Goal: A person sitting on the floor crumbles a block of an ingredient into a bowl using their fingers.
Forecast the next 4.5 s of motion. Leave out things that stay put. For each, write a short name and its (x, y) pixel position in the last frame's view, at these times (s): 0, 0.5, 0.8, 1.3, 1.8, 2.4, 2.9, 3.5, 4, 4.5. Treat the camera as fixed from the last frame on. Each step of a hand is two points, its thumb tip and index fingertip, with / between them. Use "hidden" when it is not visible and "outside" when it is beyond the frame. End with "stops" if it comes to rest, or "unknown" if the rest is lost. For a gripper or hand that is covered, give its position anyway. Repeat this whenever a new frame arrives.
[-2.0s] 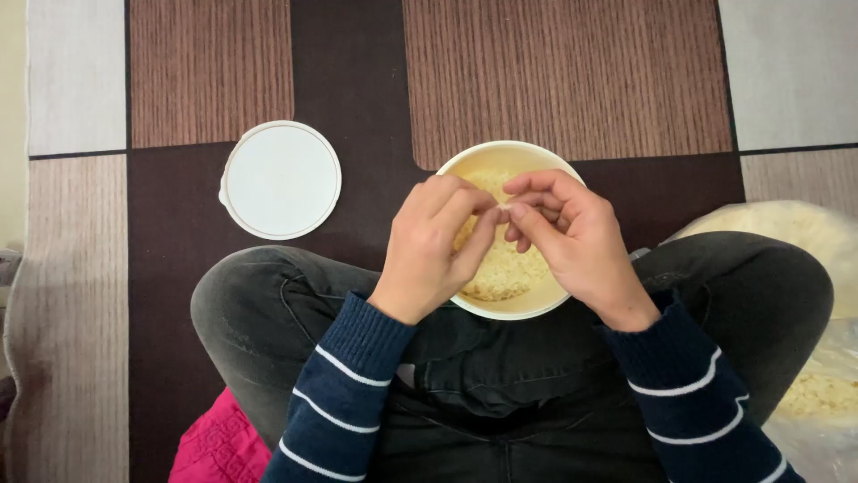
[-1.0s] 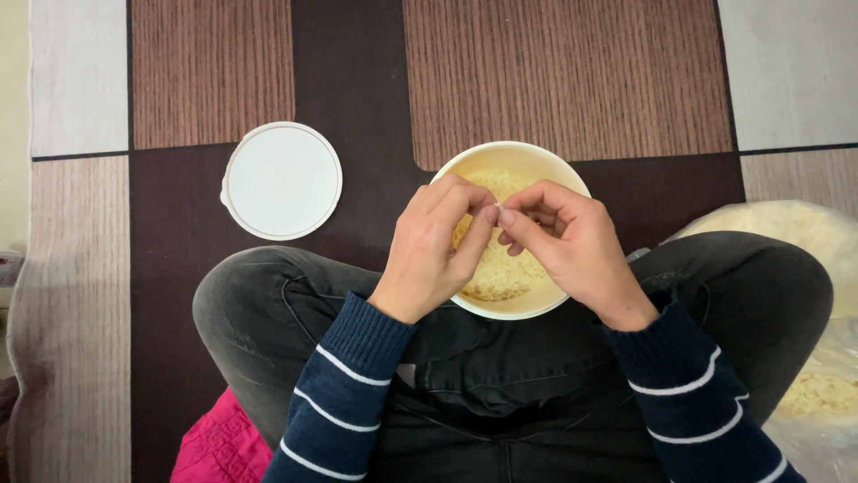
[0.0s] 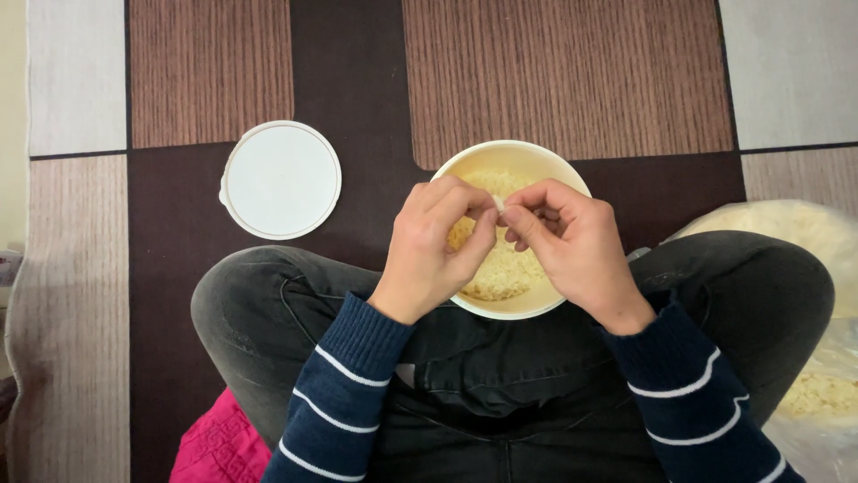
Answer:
pale yellow clump of crumbly food: (499, 203) (525, 185) (506, 200) (508, 210) (500, 210) (551, 206) (524, 210) (504, 202) (507, 207) (533, 188)
left hand: (493, 212)/(492, 210) (450, 188)/(462, 200) (500, 212)/(499, 203) (489, 214)/(489, 215) (492, 215)/(491, 218) (473, 201)/(477, 211) (514, 238)/(512, 197) (495, 203)/(494, 204) (500, 209)/(496, 215) (454, 180)/(460, 188)
right hand: (501, 211)/(500, 211) (539, 186)/(526, 191) (516, 203)/(508, 204) (512, 207)/(510, 212) (502, 218)/(501, 211) (522, 199)/(519, 207) (551, 195)/(515, 157) (511, 213)/(504, 204) (508, 211)/(504, 214) (536, 188)/(530, 192)

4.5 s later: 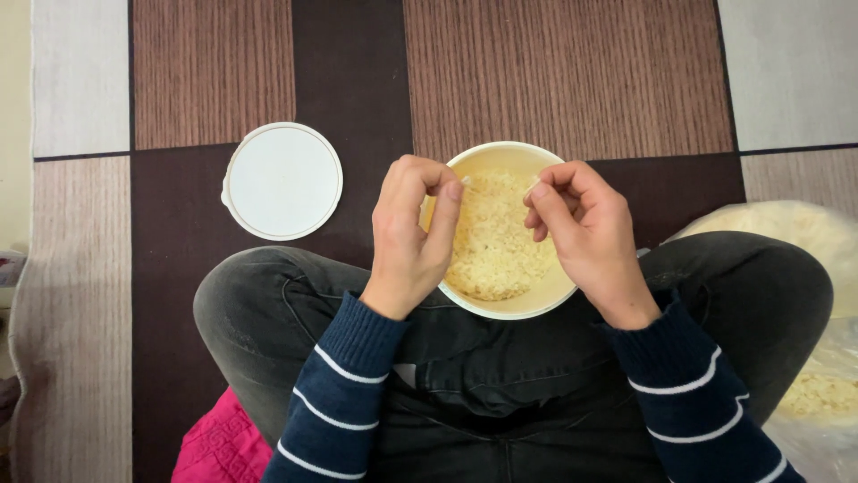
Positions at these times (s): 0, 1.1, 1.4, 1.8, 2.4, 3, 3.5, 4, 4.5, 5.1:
pale yellow clump of crumbly food: (532, 188) (502, 207) (514, 198) (509, 206) (502, 201) (506, 206) (532, 184) (514, 211) (510, 221) (501, 208)
left hand: (453, 180)/(459, 188) (499, 209)/(496, 209) (486, 197)/(488, 205) (499, 211)/(498, 206) (493, 207)/(492, 212) (491, 209)/(491, 217) (457, 192)/(463, 200) (494, 213)/(495, 182) (497, 222)/(499, 206) (492, 204)/(495, 208)
right hand: (535, 188)/(529, 192) (507, 218)/(504, 199) (529, 193)/(522, 191) (517, 200)/(507, 201) (507, 210)/(501, 203) (516, 203)/(511, 212) (543, 181)/(538, 189) (550, 176)/(507, 191) (561, 173)/(496, 168) (502, 216)/(497, 202)

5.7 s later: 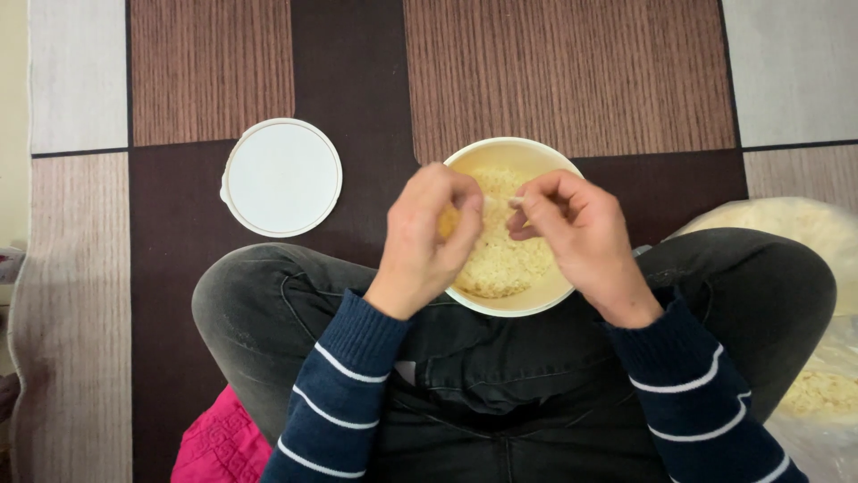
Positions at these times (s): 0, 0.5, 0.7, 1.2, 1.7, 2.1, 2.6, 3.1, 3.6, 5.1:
pale yellow clump of crumbly food: hidden hidden hidden hidden hidden hidden hidden hidden (765, 306) (532, 197)
left hand: (475, 197)/(479, 198) (498, 207)/(497, 185) (475, 187)/(483, 188) (504, 233)/(496, 214) (484, 220)/(489, 180) (500, 221)/(488, 204) (494, 222)/(491, 188) (495, 230)/(493, 198) (494, 229)/(491, 210) (504, 231)/(504, 201)
right hand: (524, 199)/(516, 204) (519, 198)/(512, 202) (552, 167)/(517, 169) (623, 142)/(542, 143) (637, 155)/(556, 157) (622, 186)/(559, 176) (787, 256)/(720, 225) (725, 300)/(745, 278) (781, 302)/(784, 289) (548, 186)/(517, 164)

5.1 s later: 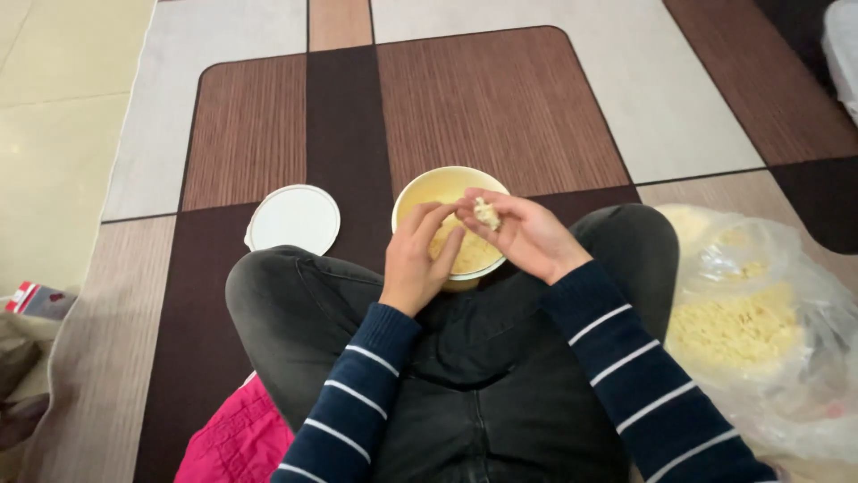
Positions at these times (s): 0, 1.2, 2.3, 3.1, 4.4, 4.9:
pale yellow clump of crumbly food: (485, 213) (478, 212) (482, 202) (485, 199) (496, 196) (495, 194)
left hand: (460, 230)/(457, 206) (445, 192)/(449, 192) (447, 193)/(450, 193) (447, 196)/(448, 192) (446, 200)/(448, 190) (443, 193)/(446, 190)
right hand: (495, 203)/(472, 191) (474, 202)/(465, 194) (463, 206)/(459, 204) (465, 201)/(464, 205) (471, 191)/(472, 196) (473, 189)/(471, 195)

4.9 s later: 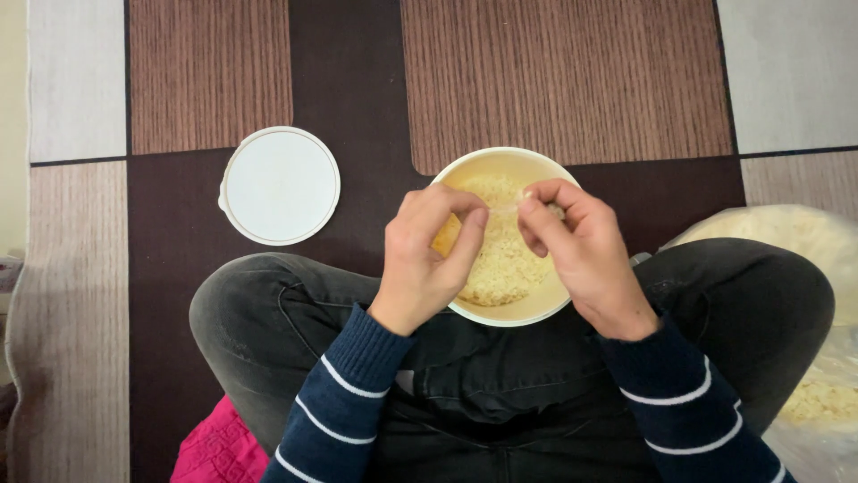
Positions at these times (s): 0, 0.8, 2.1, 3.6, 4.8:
pale yellow clump of crumbly food: (552, 211) (549, 215) (536, 226) (556, 210) (553, 218)
left hand: (479, 211)/(486, 211) (472, 205)/(477, 205) (485, 219)/(488, 220) (459, 202)/(463, 212) (471, 206)/(469, 220)
right hand: (520, 199)/(516, 206) (510, 203)/(507, 205) (498, 222)/(497, 222) (524, 199)/(519, 204) (512, 199)/(506, 216)

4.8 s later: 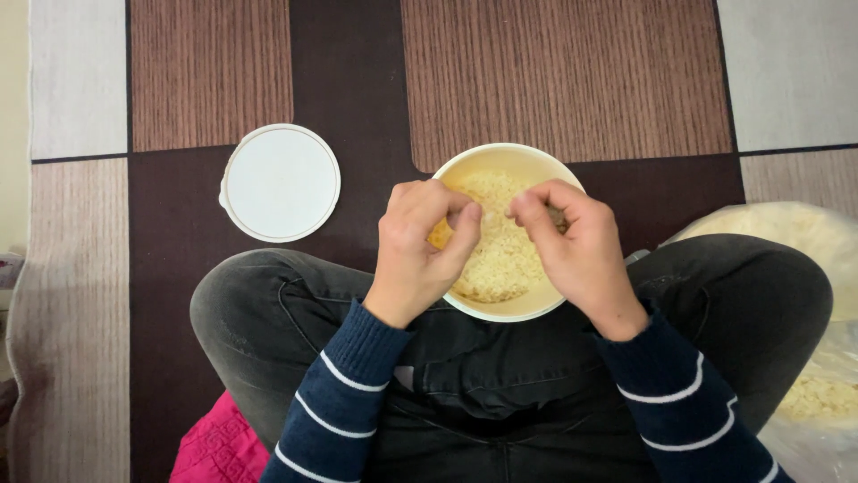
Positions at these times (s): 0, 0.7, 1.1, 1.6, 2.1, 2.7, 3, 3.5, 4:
pale yellow clump of crumbly food: (555, 217) (508, 239) (520, 222) (534, 213) (533, 215) (537, 223) (552, 214) (565, 202) (523, 225)
left hand: (473, 204)/(471, 219) (494, 223)/(500, 218) (482, 206)/(485, 210) (475, 205)/(478, 205) (492, 218)/(492, 215) (484, 214)/(487, 218) (469, 213)/(470, 217) (457, 200)/(465, 212) (491, 218)/(494, 200)
right hand: (514, 198)/(508, 215) (521, 224)/(504, 180) (517, 210)/(507, 180) (528, 202)/(518, 179) (505, 213)/(501, 207) (495, 220)/(498, 218) (515, 206)/(514, 206) (530, 193)/(525, 187) (553, 173)/(511, 169)

